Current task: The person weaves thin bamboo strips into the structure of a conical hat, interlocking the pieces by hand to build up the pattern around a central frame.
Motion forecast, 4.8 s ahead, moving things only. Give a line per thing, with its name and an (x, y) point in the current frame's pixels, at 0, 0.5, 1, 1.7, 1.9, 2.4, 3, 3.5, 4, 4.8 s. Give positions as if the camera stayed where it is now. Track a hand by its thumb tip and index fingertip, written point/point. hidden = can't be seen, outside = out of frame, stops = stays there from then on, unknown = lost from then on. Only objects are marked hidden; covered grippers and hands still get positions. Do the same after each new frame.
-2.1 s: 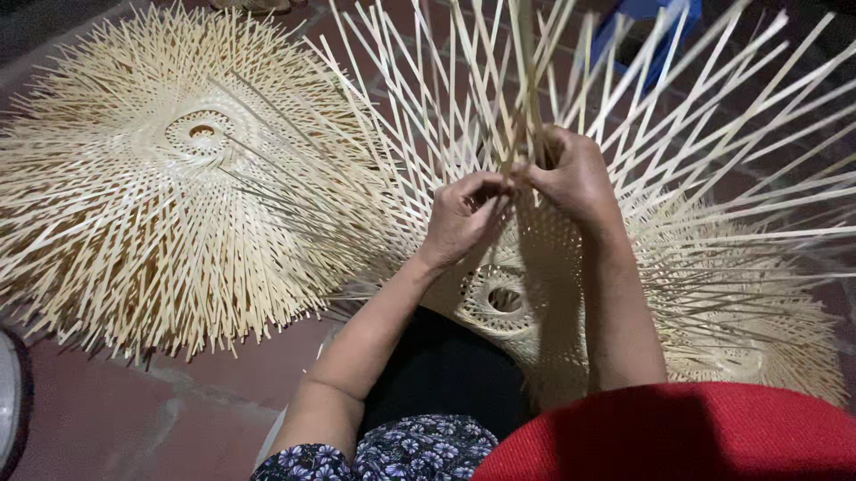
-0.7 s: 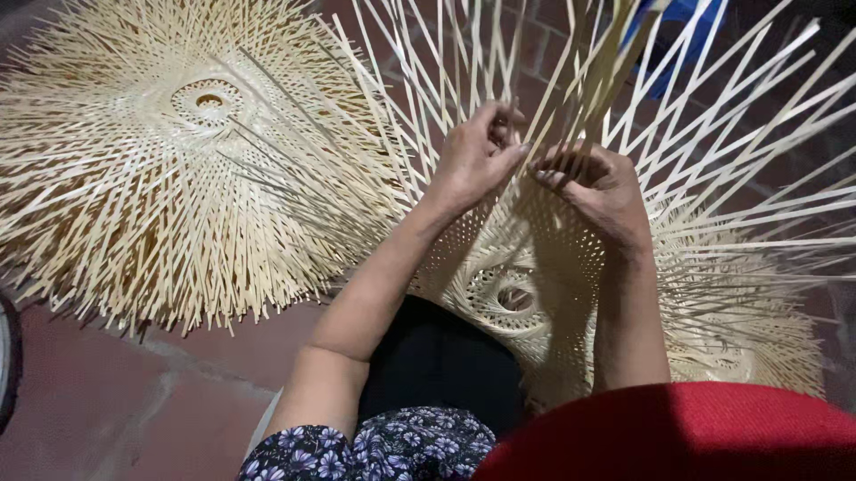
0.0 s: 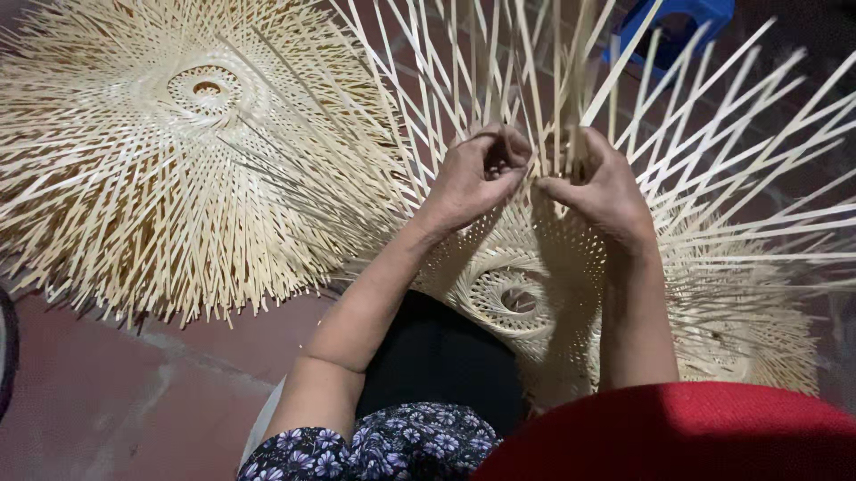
left hand: (521, 171)/(523, 150) (530, 175)/(534, 140) (533, 167)/(537, 151) (536, 165)/(538, 127) (539, 175)/(538, 137) (541, 178)/(542, 135) (538, 170)/(545, 151) (541, 178)/(540, 167) (525, 171)/(548, 129) (548, 184)/(556, 169)
right hand: (538, 186)/(556, 139) (563, 152)/(586, 118) (571, 183)/(573, 172) (559, 181)/(558, 178) (554, 185)/(553, 174) (580, 178)/(575, 169) (562, 161)/(562, 148) (569, 142)/(574, 128) (555, 149)/(547, 145) (580, 163)/(575, 152)

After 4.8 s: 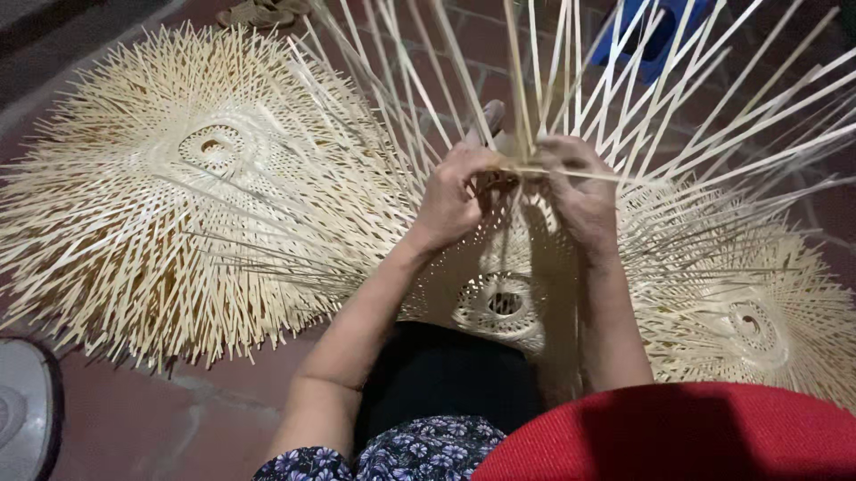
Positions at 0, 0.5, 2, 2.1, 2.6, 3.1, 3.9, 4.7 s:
woven bamboo hat piece: (504, 303) (412, 184) (144, 43) stops
woven bamboo hat piece: (750, 323) hidden (706, 206) (704, 216) (735, 263) (653, 305) (664, 270) (466, 224)
left hand: (515, 184)/(519, 168) (295, 17)/(298, 19) (404, 278)/(400, 258) (399, 278)/(396, 259) (396, 279)/(396, 262) (394, 276)/(394, 259) (395, 281)/(396, 263) (468, 84)/(451, 28)
right hand: (544, 159)/(539, 148) (577, 212)/(579, 203) (629, 291)/(665, 306) (629, 301)/(665, 320) (689, 323)/(699, 336) (607, 339)/(632, 361) (691, 286)/(709, 286) (577, 272)/(571, 263)

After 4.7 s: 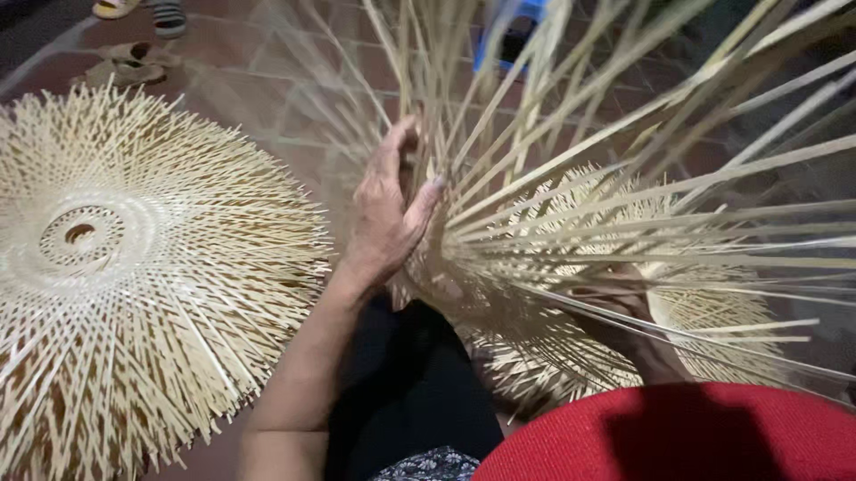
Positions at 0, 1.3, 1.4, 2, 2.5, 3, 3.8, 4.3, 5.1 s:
woven bamboo hat piece: (461, 287) (460, 327) (462, 324) (461, 319) (461, 319) (462, 318) (467, 323) stops
left hand: (444, 174)/(417, 126) (468, 251)/(458, 236) (470, 256)/(459, 232) (475, 262)/(465, 235) (457, 262)/(452, 243) (458, 250)/(454, 235) (461, 255)/(460, 245) (455, 248)/(454, 241) (454, 248)/(452, 241)
right hand: (571, 305)/(563, 296) (510, 244)/(518, 212) (506, 239)/(511, 213) (501, 226)/(501, 207) (470, 233)/(474, 229) (469, 228)/(467, 216) (466, 239)/(469, 233) (463, 240)/(479, 235) (465, 227)/(469, 219)

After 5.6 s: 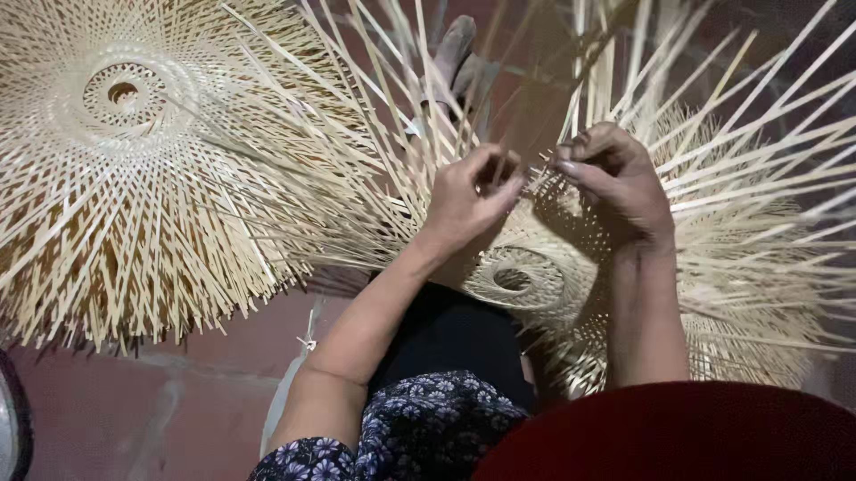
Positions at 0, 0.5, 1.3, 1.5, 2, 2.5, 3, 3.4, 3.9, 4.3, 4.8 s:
left hand: (518, 183)/(518, 170) (513, 168)/(490, 131) (514, 163)/(471, 100) (513, 175)/(493, 142) (519, 194)/(513, 178) (518, 199)/(517, 184) (519, 191)/(513, 174) (520, 178)/(510, 153) (515, 199)/(514, 177) (502, 182)/(495, 171) (520, 173)/(520, 166)
right hand: (565, 161)/(575, 151) (679, 212)/(686, 156) (549, 161)/(553, 153) (558, 162)/(563, 153) (550, 177)/(557, 170) (515, 182)/(521, 157) (521, 173)/(521, 144) (581, 178)/(586, 164) (519, 182)/(523, 167) (514, 172)/(510, 148) (531, 159)/(536, 153)

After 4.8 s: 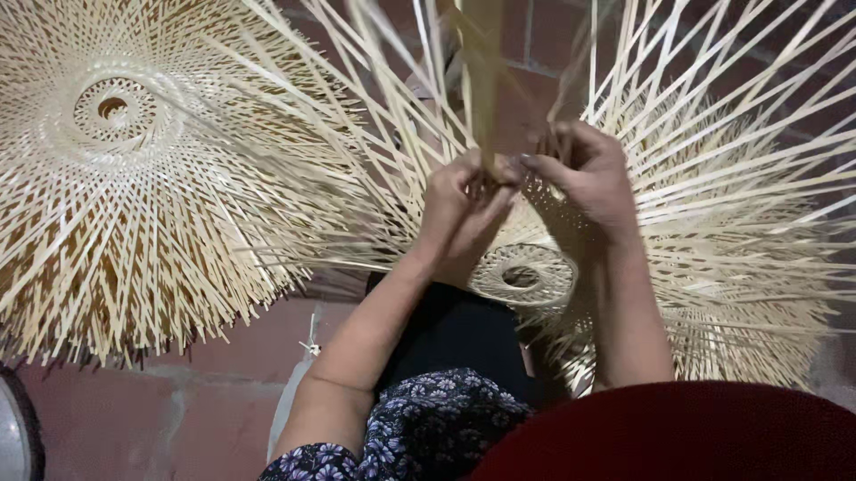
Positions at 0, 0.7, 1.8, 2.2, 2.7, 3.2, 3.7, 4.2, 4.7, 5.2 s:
left hand: (512, 174)/(513, 167) (524, 178)/(530, 163) (533, 180)/(540, 171) (517, 178)/(513, 152) (512, 165)/(516, 156) (521, 179)/(516, 167) (512, 178)/(512, 163) (511, 181)/(512, 167) (509, 181)/(507, 163) (503, 163)/(507, 142)
right hand: (524, 160)/(529, 154) (539, 158)/(544, 160) (526, 175)/(533, 172) (557, 171)/(560, 165) (547, 180)/(555, 171) (542, 167)/(548, 156) (536, 170)/(532, 158) (520, 190)/(517, 162) (515, 195)/(515, 153) (544, 181)/(556, 173)

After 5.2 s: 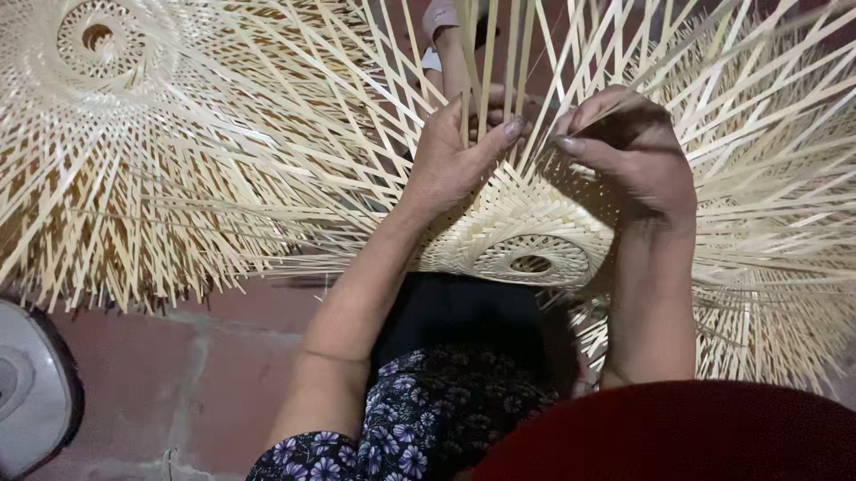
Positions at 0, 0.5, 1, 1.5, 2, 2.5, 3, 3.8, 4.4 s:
left hand: (518, 127)/(523, 102) (523, 137)/(520, 124) (528, 154)/(523, 113) (519, 153)/(519, 131) (534, 159)/(533, 127) (539, 161)/(539, 122) (545, 165)/(546, 142) (536, 147)/(548, 134) (538, 152)/(546, 137)
right hand: (565, 147)/(579, 138) (541, 139)/(543, 117) (557, 144)/(559, 137) (558, 123)/(560, 115) (562, 137)/(560, 132) (590, 125)/(584, 125) (609, 124)/(601, 129) (596, 143)/(604, 141) (606, 143)/(612, 138)

